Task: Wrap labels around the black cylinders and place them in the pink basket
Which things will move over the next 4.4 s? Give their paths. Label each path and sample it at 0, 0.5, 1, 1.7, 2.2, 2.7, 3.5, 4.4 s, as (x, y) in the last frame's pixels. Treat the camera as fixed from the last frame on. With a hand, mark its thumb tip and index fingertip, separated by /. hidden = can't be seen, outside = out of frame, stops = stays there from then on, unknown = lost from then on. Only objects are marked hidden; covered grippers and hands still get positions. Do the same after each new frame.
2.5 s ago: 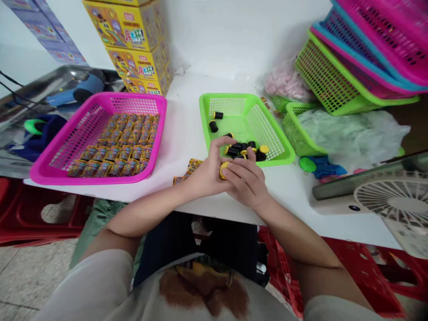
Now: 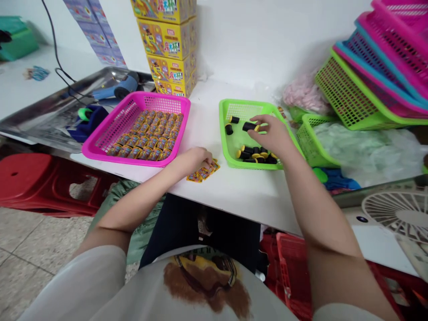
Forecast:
black cylinder with yellow lid: (250, 127) (282, 139) (266, 149) (253, 155) (248, 155) (239, 163) (238, 169) (163, 126)
yellow printed label: (209, 166) (255, 146) (249, 151) (242, 156) (242, 157) (235, 165) (233, 171) (163, 126)
left hand: (206, 165)/(209, 165) (247, 147)/(255, 137) (240, 152)/(244, 140) (247, 169)/(249, 141) (250, 169)/(238, 140) (252, 175)/(251, 150) (250, 185)/(253, 148) (169, 135)/(167, 132)
right hand: (249, 133)/(249, 123) (291, 139)/(286, 129) (269, 149)/(267, 142) (249, 160)/(255, 141) (240, 166)/(251, 151) (235, 174)/(244, 161) (230, 179)/(234, 170) (258, 148)/(254, 147)

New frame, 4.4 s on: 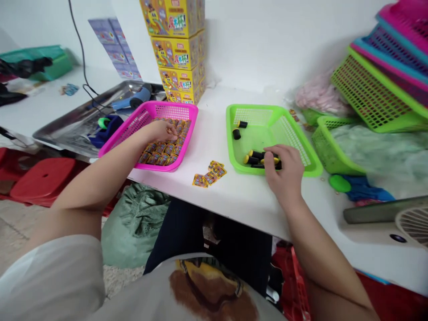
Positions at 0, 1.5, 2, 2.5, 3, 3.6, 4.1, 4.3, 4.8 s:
black cylinder with yellow lid: (237, 134) (277, 148) (271, 151) (275, 148) (263, 156) (256, 158) (256, 161) (261, 164) (244, 163)
yellow printed label: hidden (215, 172) (214, 168) (248, 148) (249, 158) (245, 160) (244, 166) (243, 165) (239, 164)
left hand: (177, 140)/(175, 138) (214, 177)/(216, 177) (212, 165)/(212, 164) (245, 145)/(249, 131) (245, 153)/(242, 126) (253, 168)/(245, 131) (249, 169)/(258, 147) (252, 170)/(259, 153) (254, 170)/(245, 136)
right hand: (267, 154)/(263, 152) (271, 150)/(280, 144) (267, 153)/(275, 146) (280, 149)/(288, 155) (267, 155)/(277, 161) (251, 163)/(258, 153) (247, 160)/(257, 160) (253, 160)/(265, 170) (241, 173)/(248, 158)

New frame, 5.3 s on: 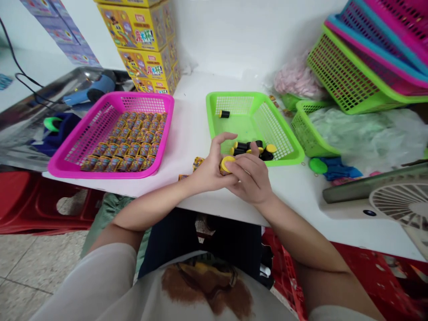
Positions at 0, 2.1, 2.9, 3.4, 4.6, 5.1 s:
black cylinder with yellow lid: hidden (267, 133) (282, 144) (259, 148) (233, 164) (227, 173)
yellow printed label: hidden (202, 169) (248, 150) (244, 154) (227, 167) (221, 174)
left hand: (245, 179)/(240, 142) (200, 172)/(202, 165) (231, 146)/(252, 136) (237, 156)/(245, 135) (248, 177)/(244, 133) (240, 192)/(254, 147)
right hand: (224, 177)/(224, 166) (259, 136)/(268, 126) (285, 144)/(288, 143) (259, 151)/(268, 151) (228, 174)/(232, 161) (223, 194)/(225, 171)

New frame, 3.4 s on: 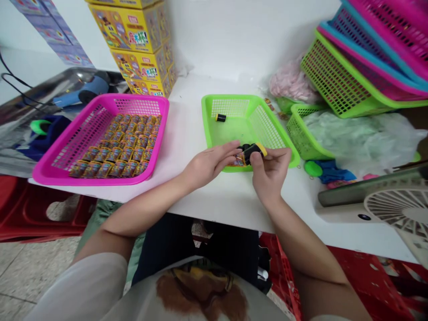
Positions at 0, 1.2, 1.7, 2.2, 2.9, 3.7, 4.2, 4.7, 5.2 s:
black cylinder with yellow lid: (254, 153) (228, 169) (221, 179) (223, 181) (222, 181) (222, 181) (137, 127) hidden hidden
black cylinder with yellow lid: hidden hidden hidden hidden hidden hidden hidden (238, 141) (262, 139)
yellow printed label: (239, 160) (222, 172) (216, 181) (219, 183) (218, 183) (217, 183) (136, 128) hidden hidden
left hand: (232, 161)/(240, 140) (243, 183)/(239, 138) (235, 199)/(249, 152) (241, 199)/(246, 158) (241, 200)/(241, 157) (237, 203)/(242, 167) (148, 134)/(141, 132) unknown
right hand: (254, 156)/(263, 156) (223, 180)/(227, 166) (217, 201)/(219, 178) (218, 197)/(215, 187) (224, 190)/(219, 190) (221, 188)/(217, 186) (240, 146)/(243, 131) (236, 147)/(234, 138) (256, 142)/(262, 132)

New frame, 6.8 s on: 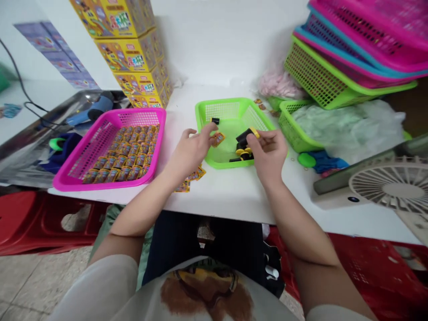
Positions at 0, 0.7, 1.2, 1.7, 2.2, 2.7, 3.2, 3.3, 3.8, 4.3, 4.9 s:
black cylinder with yellow lid: (247, 138) (236, 145) (228, 153) (225, 157) (220, 162) (215, 168) (214, 177) (216, 175) (122, 133) hidden hidden
yellow printed label: (216, 138) (224, 154) (214, 157) (216, 161) (215, 165) (212, 170) (211, 180) (212, 177) (119, 134) hidden hidden
left hand: (209, 142)/(213, 132) (216, 152)/(223, 150) (223, 161)/(210, 139) (227, 169)/(207, 150) (231, 173)/(213, 155) (227, 181)/(221, 157) (226, 191)/(224, 163) (228, 189)/(223, 161) (134, 144)/(124, 135) (131, 145)/(120, 147) (193, 176)/(196, 170)
right hand: (249, 136)/(256, 138) (239, 143)/(247, 149) (224, 162)/(234, 160) (226, 166)/(228, 158) (215, 172)/(218, 156) (212, 177)/(214, 165) (216, 190)/(212, 180) (216, 186)/(216, 176) (233, 144)/(229, 142) (241, 156)/(234, 152) (237, 148)/(237, 140)

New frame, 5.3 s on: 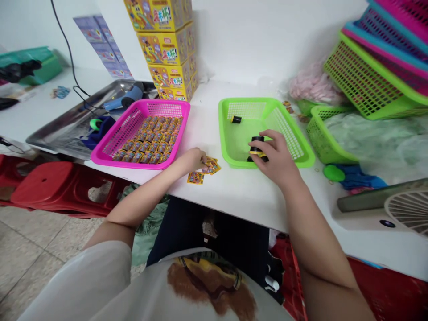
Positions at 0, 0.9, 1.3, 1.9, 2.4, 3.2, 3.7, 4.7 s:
black cylinder with yellow lid: (257, 149) (263, 147) (247, 152) (244, 155) (241, 153) (230, 162) (228, 171) (132, 116)
yellow printed label: (209, 163) (247, 156) (233, 151) (234, 156) (232, 157) (226, 164) (224, 172) (132, 116)
left hand: (205, 169)/(204, 165) (234, 155)/(247, 152) (239, 162)/(235, 125) (237, 164)/(243, 150) (244, 166)/(235, 138) (242, 174)/(238, 151) (244, 186)/(240, 154) (144, 124)/(138, 122)
right hand: (253, 152)/(247, 146) (273, 143)/(269, 138) (246, 162)/(253, 148) (241, 163)/(245, 150) (227, 172)/(240, 148) (227, 172)/(228, 161) (226, 184)/(225, 175) (248, 150)/(248, 149)

